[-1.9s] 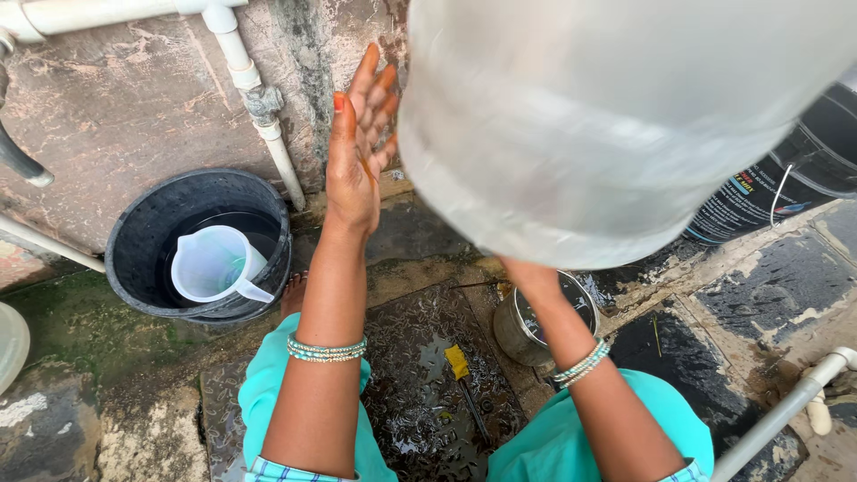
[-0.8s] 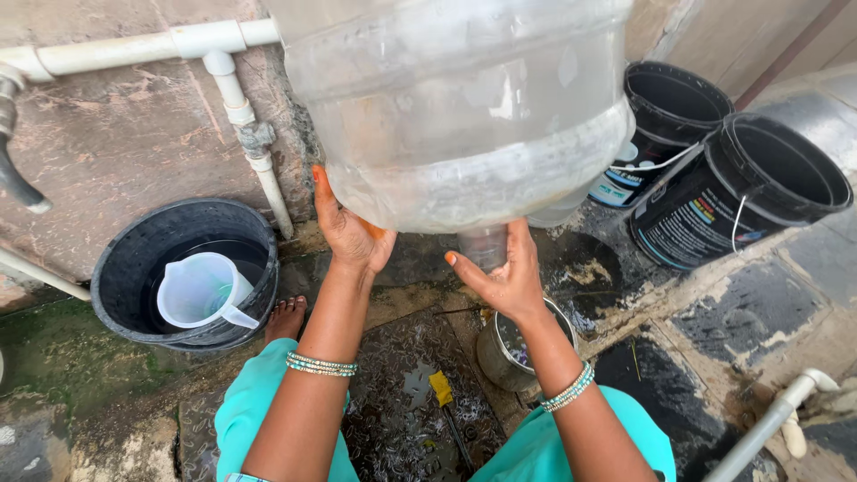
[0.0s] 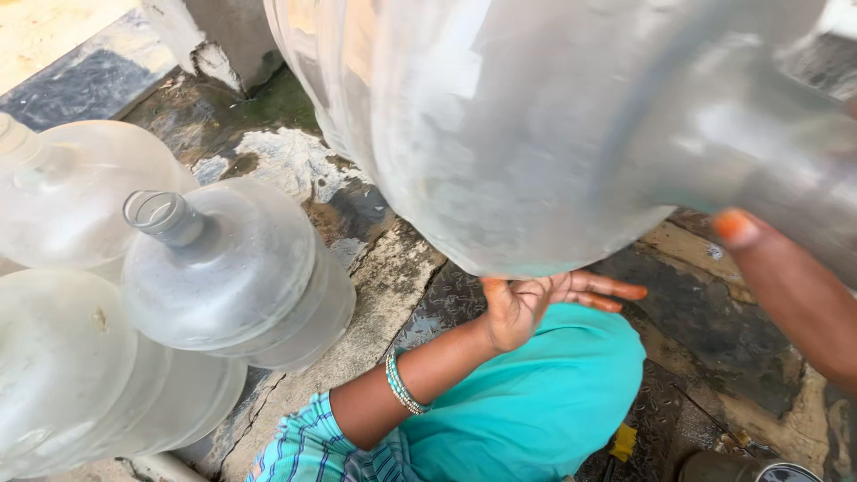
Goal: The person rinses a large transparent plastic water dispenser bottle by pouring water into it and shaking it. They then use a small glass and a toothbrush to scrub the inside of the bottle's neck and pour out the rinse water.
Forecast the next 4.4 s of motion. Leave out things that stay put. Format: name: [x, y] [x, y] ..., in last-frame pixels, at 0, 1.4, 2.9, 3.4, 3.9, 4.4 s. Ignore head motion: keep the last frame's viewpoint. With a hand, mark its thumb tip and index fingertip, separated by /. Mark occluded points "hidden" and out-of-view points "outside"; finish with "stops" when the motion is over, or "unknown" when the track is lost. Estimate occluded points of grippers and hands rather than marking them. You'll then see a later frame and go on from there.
large clear plastic water bottle: [536, 120] [353, 198] hidden hidden [414, 256] [414, 256]
large clear plastic water bottle: outside outside outside outside outside [788, 363]
left hand: [495, 255]/[612, 242] [391, 272]/[422, 264] unknown
right hand: [648, 219]/[731, 122] [428, 243]/[432, 161] outside unknown

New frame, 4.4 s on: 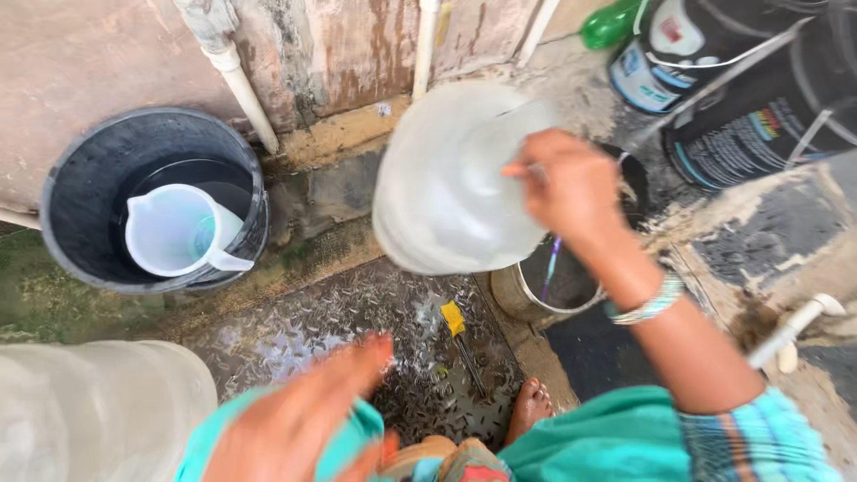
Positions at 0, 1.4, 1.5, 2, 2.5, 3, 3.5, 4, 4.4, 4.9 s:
large clear plastic water bottle: [462, 181] [412, 220] [417, 218] [453, 211] [459, 212] [459, 215] [452, 212] stops
small steel pot: [549, 278] [549, 278] [549, 278] [549, 278] [549, 278] [549, 278] [549, 278] [558, 275] [556, 260] [556, 256]
left hand: [378, 401]/[343, 324] [436, 167]/[420, 136] [438, 156]/[427, 136] [474, 179]/[472, 163] [495, 190]/[486, 177] [491, 201]/[486, 183] [485, 197]/[477, 180] [477, 183]/[467, 167] [483, 177]/[480, 153] [483, 178]/[478, 159]
right hand: [517, 164]/[521, 161] [449, 331]/[467, 321] [455, 333]/[477, 320] [535, 254]/[553, 245] [522, 289]/[535, 282] [497, 273]/[500, 247] [565, 235]/[550, 219] [512, 314]/[528, 304] [532, 292]/[540, 268] [535, 282]/[531, 245]

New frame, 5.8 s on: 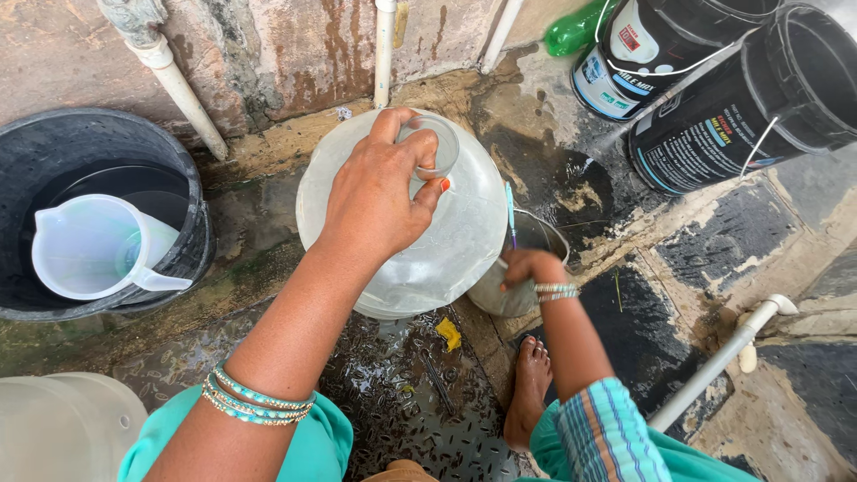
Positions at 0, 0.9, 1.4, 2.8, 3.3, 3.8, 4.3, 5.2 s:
large clear plastic water bottle: [402, 217] [423, 225] [421, 222] [409, 240] [410, 240] [401, 235] [391, 241] [405, 245]
small steel pot: [520, 264] [525, 286] stops
handful of dark gravel: hidden hidden hidden [519, 277] [504, 287] [504, 282] [535, 269] [509, 286]
left hand: [430, 190]/[421, 174] [464, 215]/[448, 200] [459, 212]/[442, 188] [473, 232]/[451, 160] [477, 230]/[456, 161] [466, 214]/[436, 145] [455, 212]/[418, 139] [470, 213]/[436, 145]
right hand: [498, 293]/[500, 264] [466, 282]/[474, 251] [471, 294]/[492, 275] [533, 251]/[522, 244] [506, 259]/[493, 256] [512, 258]/[501, 256] [556, 245]/[546, 235] [526, 263]/[522, 254]

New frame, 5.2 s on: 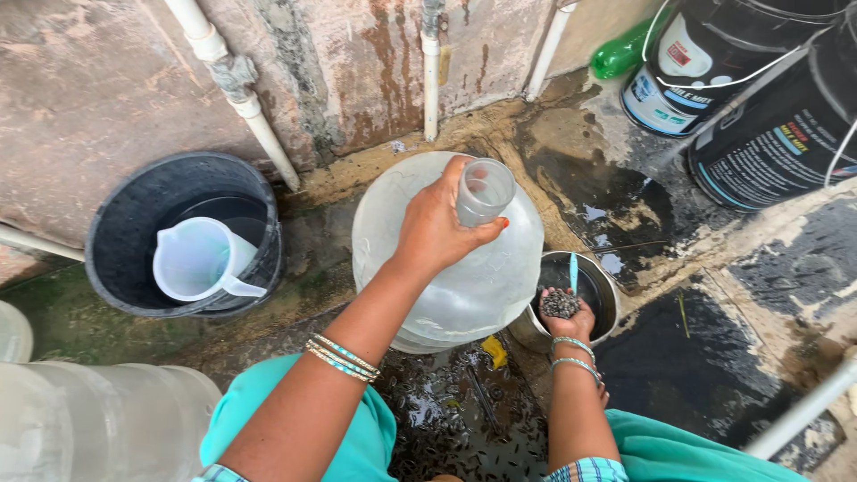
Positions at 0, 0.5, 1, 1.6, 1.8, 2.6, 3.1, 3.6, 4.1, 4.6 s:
left hand: [506, 223]/[472, 164] [508, 225]/[478, 168] [509, 223]/[481, 166] [514, 225]/[487, 169] [523, 225]/[497, 170] [539, 227]/[512, 174] [544, 224]/[520, 167] [539, 226]/[516, 169] [539, 226]/[516, 168] [534, 222]/[506, 163]

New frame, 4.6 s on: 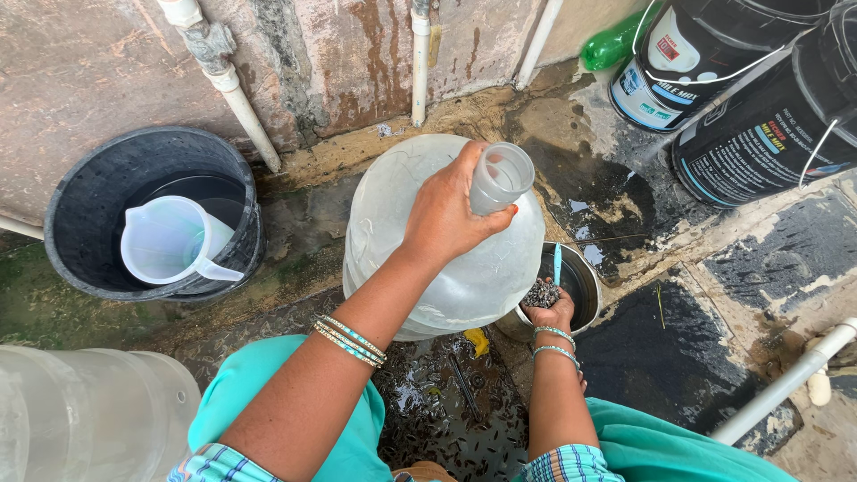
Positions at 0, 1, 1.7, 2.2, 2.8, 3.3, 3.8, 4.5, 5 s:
large clear plastic water bottle: [441, 238] [443, 237] [431, 233] [426, 230] [436, 243] [434, 245] [437, 243] [427, 240] [420, 239]
handful of dark gravel: [541, 295] [541, 294] [558, 280] [654, 218] [669, 226] [670, 235] [670, 230] [648, 211] [658, 217]
left hand: [516, 212]/[490, 151] [517, 210]/[492, 150] [508, 222]/[506, 147] [556, 248]/[571, 179] [592, 263]/[610, 208] [596, 274]/[619, 218] [595, 269]/[616, 212] [582, 257]/[600, 191] [580, 257]/[586, 188]
right hand: [555, 276]/[547, 263] [553, 279]/[546, 264] [577, 262]/[572, 251] [690, 202]/[689, 191] [728, 209]/[694, 203] [723, 215]/[693, 209] [743, 208]/[693, 203] [748, 195]/[661, 181] [722, 186]/[688, 184]

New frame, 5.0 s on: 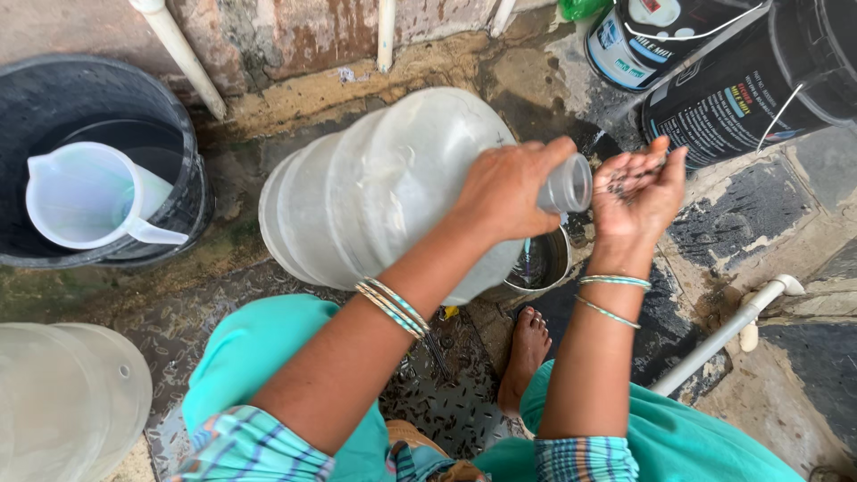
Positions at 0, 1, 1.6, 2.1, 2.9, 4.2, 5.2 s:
large clear plastic water bottle: [388, 198] [405, 186] [416, 193] [425, 193] [440, 201] stops
handful of dark gravel: hidden hidden hidden [539, 243] [654, 176] [659, 170] [670, 163]
left hand: [554, 220]/[565, 148] [478, 183]/[485, 82] [500, 197]/[518, 107] [506, 201]/[521, 109] [569, 216]/[579, 146] [580, 223]/[595, 150] [593, 218]/[604, 152]
right hand: [694, 150]/[662, 146] [469, 245]/[476, 222] [529, 211]/[506, 208] [546, 219]/[536, 205] [697, 155]/[698, 143] [736, 142]/[691, 133] [761, 141]/[683, 142]

